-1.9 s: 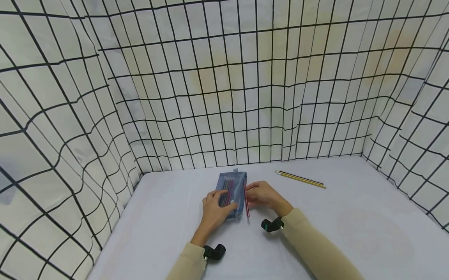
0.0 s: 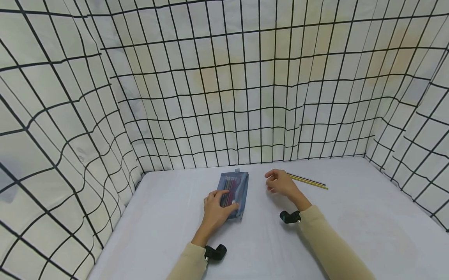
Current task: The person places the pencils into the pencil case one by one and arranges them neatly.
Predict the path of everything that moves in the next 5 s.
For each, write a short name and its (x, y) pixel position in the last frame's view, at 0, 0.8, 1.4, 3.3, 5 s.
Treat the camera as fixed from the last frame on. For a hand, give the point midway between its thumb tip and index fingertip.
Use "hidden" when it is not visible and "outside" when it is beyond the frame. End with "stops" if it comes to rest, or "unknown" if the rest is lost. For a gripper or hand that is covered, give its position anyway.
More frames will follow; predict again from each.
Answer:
yellow pencil: (302, 181) (302, 181) (302, 181) (299, 180) (279, 183)
right hand: (257, 180) (279, 174) (288, 177) (289, 179) (269, 175)

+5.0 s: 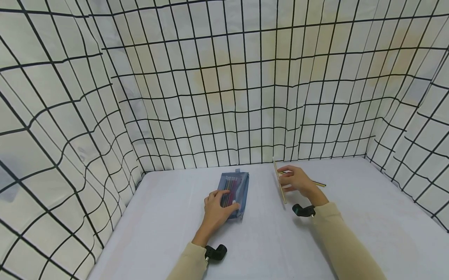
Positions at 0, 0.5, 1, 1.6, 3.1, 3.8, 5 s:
yellow pencil: (279, 183) (271, 185) (263, 193) (256, 198) (243, 199) hidden hidden
right hand: (269, 176) (262, 179) (254, 187) (246, 192) (235, 188) (241, 187) (278, 177)

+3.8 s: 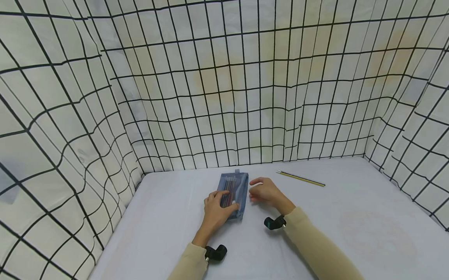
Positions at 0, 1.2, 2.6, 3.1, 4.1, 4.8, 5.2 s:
right hand: (241, 187) (278, 177) (292, 178) stops

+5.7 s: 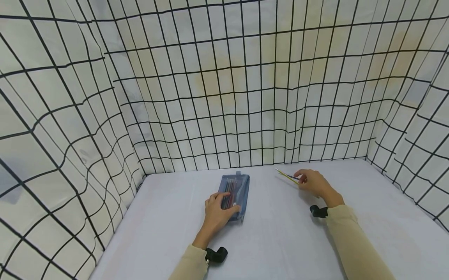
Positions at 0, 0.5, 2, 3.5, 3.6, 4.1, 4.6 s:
yellow pencil: (297, 184) (291, 181) (271, 189) (251, 202) (250, 202) (244, 201) (242, 201)
right hand: (287, 181) (281, 181) (261, 186) (241, 195) (239, 195) (235, 191) (234, 191)

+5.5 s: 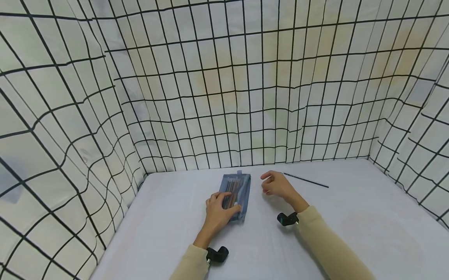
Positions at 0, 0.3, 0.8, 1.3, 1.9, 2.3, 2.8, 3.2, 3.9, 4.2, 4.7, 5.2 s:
black pencil: (305, 180) (305, 180) (305, 180) (305, 180) (305, 180) (305, 184) (305, 183) (302, 180) (293, 180) (288, 181) (279, 187) (269, 194)
right hand: (253, 182) (265, 177) (280, 173) (289, 176) (293, 178) (294, 181) (294, 180) (291, 176) (280, 173) (275, 174) (268, 179) (259, 188)

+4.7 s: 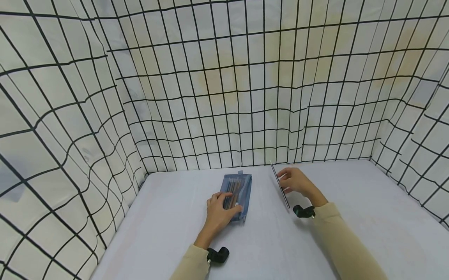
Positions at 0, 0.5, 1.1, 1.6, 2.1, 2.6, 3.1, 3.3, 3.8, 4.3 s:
black pencil: (281, 187) (271, 195) (260, 200) (255, 200) (250, 200) (247, 200) hidden hidden hidden hidden
right hand: (269, 179) (260, 188) (251, 195) (246, 194) (241, 192) (239, 191) (237, 192) (237, 193) (242, 190) (252, 180)

